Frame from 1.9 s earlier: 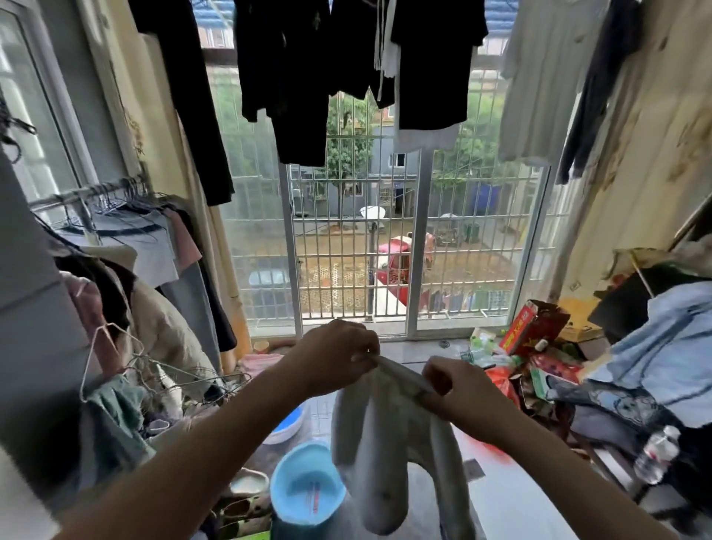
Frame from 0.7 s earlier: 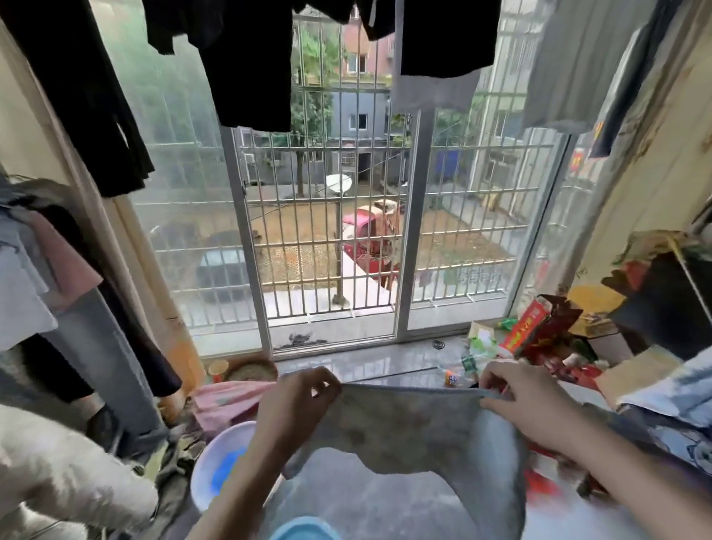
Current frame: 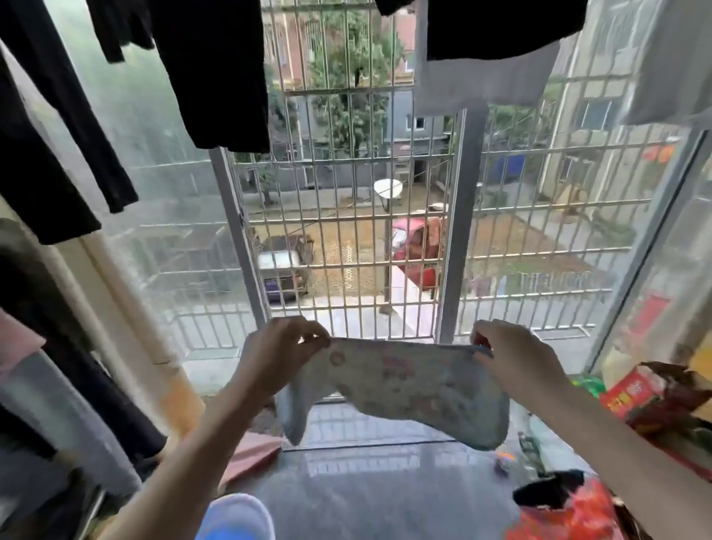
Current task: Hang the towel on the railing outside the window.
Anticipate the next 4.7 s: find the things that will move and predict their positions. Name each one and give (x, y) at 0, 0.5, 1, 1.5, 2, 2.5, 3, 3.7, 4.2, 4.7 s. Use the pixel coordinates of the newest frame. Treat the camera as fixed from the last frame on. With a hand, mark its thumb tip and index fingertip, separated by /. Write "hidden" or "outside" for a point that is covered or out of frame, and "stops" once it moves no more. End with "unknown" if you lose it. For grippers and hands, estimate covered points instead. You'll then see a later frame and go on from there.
pale patterned towel: (395, 384) (389, 268) (378, 214) (359, 187) (354, 167) (360, 153) (367, 141) (369, 155) (369, 158) (362, 154)
left hand: (329, 343)/(328, 336) (347, 239)/(344, 240) (343, 209)/(328, 217) (315, 186)/(321, 187) (320, 158)/(322, 158) (323, 140)/(324, 137) (325, 122)/(331, 124) (332, 147)/(328, 152) (336, 153)/(335, 153) (337, 183)/(334, 182)
right hand: (475, 352)/(480, 351) (436, 246)/(445, 245) (415, 209)/(421, 204) (398, 169)/(395, 169) (397, 155)/(397, 155) (403, 138)/(401, 136) (402, 121)/(400, 119) (398, 148)/(395, 149) (374, 148)/(371, 150) (349, 179)/(348, 177)

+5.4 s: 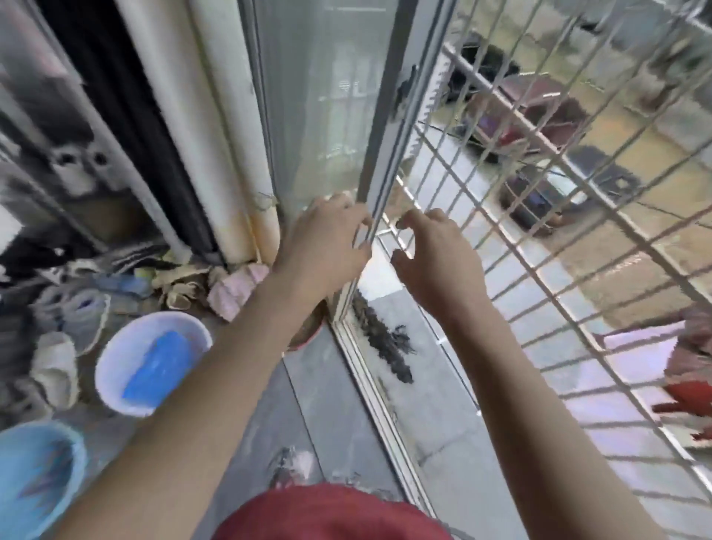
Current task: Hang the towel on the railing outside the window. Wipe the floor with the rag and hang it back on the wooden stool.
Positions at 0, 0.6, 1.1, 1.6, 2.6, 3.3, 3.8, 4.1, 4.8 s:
left hand: (370, 239)/(371, 218) outside outside unknown
right hand: (403, 251)/(400, 222) (100, 414)/(58, 370) outside unknown

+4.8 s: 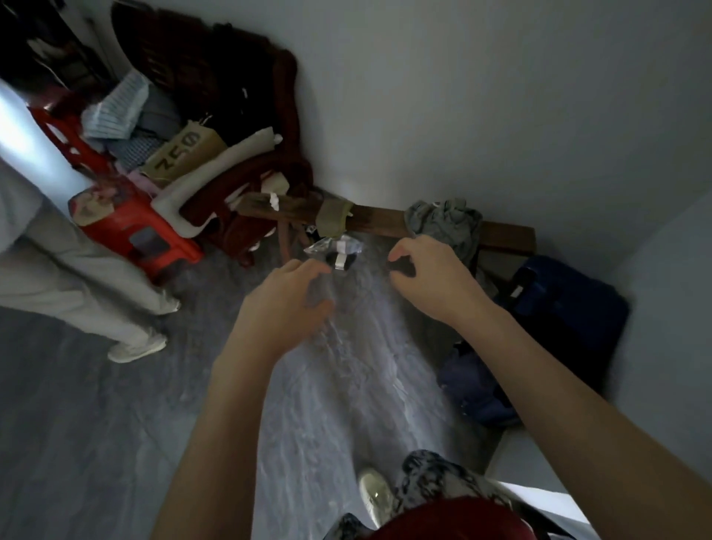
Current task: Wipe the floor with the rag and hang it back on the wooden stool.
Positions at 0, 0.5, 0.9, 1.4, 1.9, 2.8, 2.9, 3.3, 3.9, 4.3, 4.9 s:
olive green rag: (333, 217) (333, 217) (333, 217) (333, 217) (337, 222) (336, 232) (340, 230) (342, 259) (335, 363) (250, 403) (123, 501)
left hand: (335, 299)/(329, 268) (331, 206)/(333, 190) (330, 160)/(331, 154) (337, 150)/(340, 147) (328, 187)/(335, 186) (341, 207)/(340, 211) (340, 204)/(340, 208) (336, 221)/(340, 221) (312, 317)/(314, 320) (208, 370)/(205, 375) (7, 508)/outside
right hand: (394, 270)/(389, 257) (386, 186)/(383, 182) (380, 143)/(375, 138) (367, 133)/(366, 129) (349, 165)/(350, 158) (353, 225)/(358, 216) (354, 225)/(360, 215) (349, 235)/(358, 224) (288, 342)/(313, 355) (200, 388)/(211, 401) outside/(5, 519)

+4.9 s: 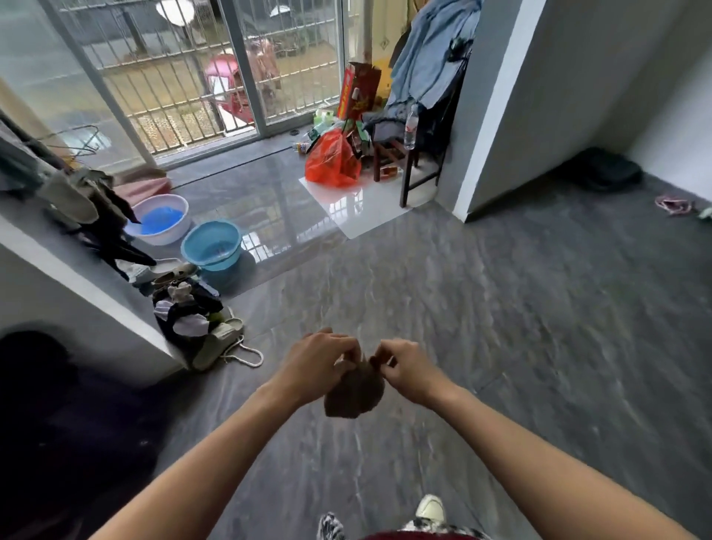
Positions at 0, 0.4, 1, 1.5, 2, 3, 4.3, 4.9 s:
olive green rag: (355, 389) (426, 314) (450, 266) (430, 218) (399, 218) (368, 305) (368, 258) (327, 281)
left hand: (351, 361)/(356, 359) (399, 288)/(403, 287) (416, 250)/(420, 248) (396, 216)/(399, 213) (376, 228)/(378, 223) (356, 305)/(357, 304) (341, 304)/(330, 301) (349, 309)/(333, 302)
right hand: (380, 365)/(375, 367) (471, 297)/(468, 303) (489, 249)/(485, 252) (465, 207)/(465, 208) (429, 213)/(428, 211) (374, 297)/(374, 297) (362, 262)/(370, 251) (329, 284)/(328, 276)

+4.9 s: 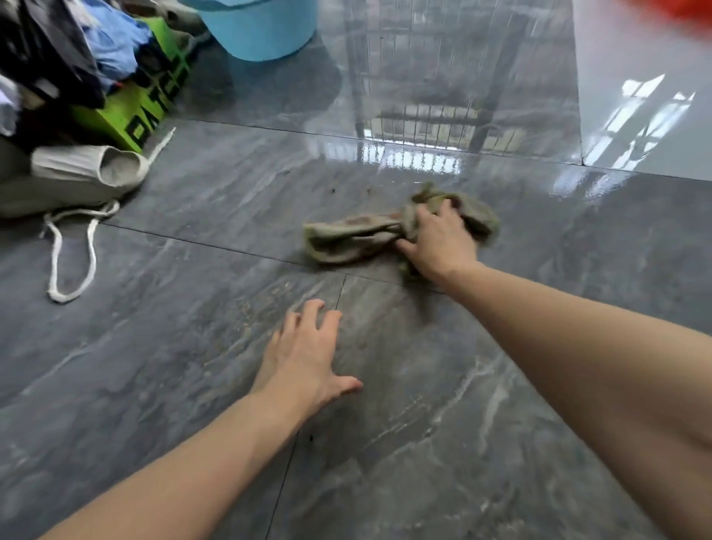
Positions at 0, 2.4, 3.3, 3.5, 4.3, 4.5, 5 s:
olive green rag: (403, 232) (359, 191) (296, 176) (178, 262) (613, 161) (399, 165) (444, 207)
left hand: (368, 381)/(343, 307) (379, 367)/(355, 295) (345, 345)/(336, 292) unknown
right hand: (395, 242)/(418, 219) (363, 194)/(359, 186) (279, 205)/(282, 190) (184, 253)/(183, 248) (568, 176)/(591, 177) (379, 191)/(380, 166) (446, 223)/(446, 194)

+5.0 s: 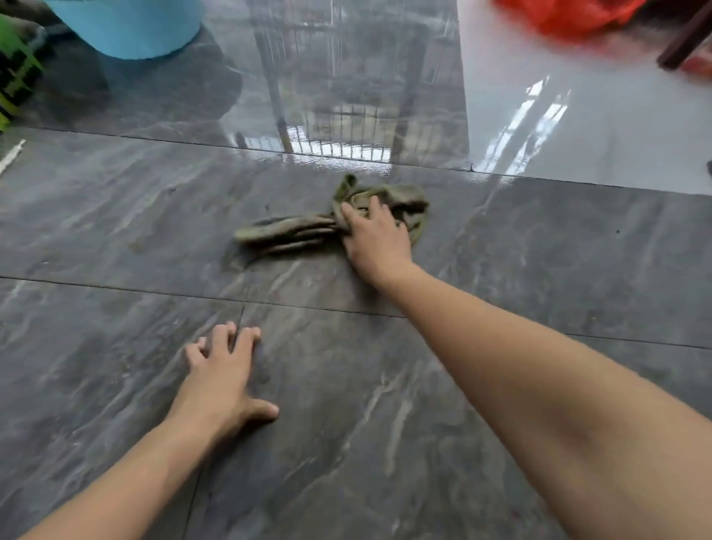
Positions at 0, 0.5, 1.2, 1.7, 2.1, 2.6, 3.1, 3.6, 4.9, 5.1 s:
olive green rag: (345, 220) (499, 240) (413, 194) (237, 183) (311, 160) (280, 161) (282, 194) (515, 266) (481, 414) (360, 492)
left hand: (287, 412)/(259, 332) (284, 409)/(254, 330) (299, 325)/(269, 260) (296, 311)/(272, 264) (308, 319)/(282, 260) (307, 314)/(280, 257) (307, 321)/(280, 267) (309, 330)/(279, 268) (315, 428)/(307, 382) (311, 432)/(323, 394)
right hand: (347, 237)/(346, 207) (464, 252)/(467, 233) (411, 208)/(424, 191) (236, 213)/(227, 190) (319, 170)/(318, 147) (272, 194)/(268, 173) (295, 194)/(287, 182) (477, 290)/(500, 257) (441, 468)/(450, 414) outside/(352, 504)

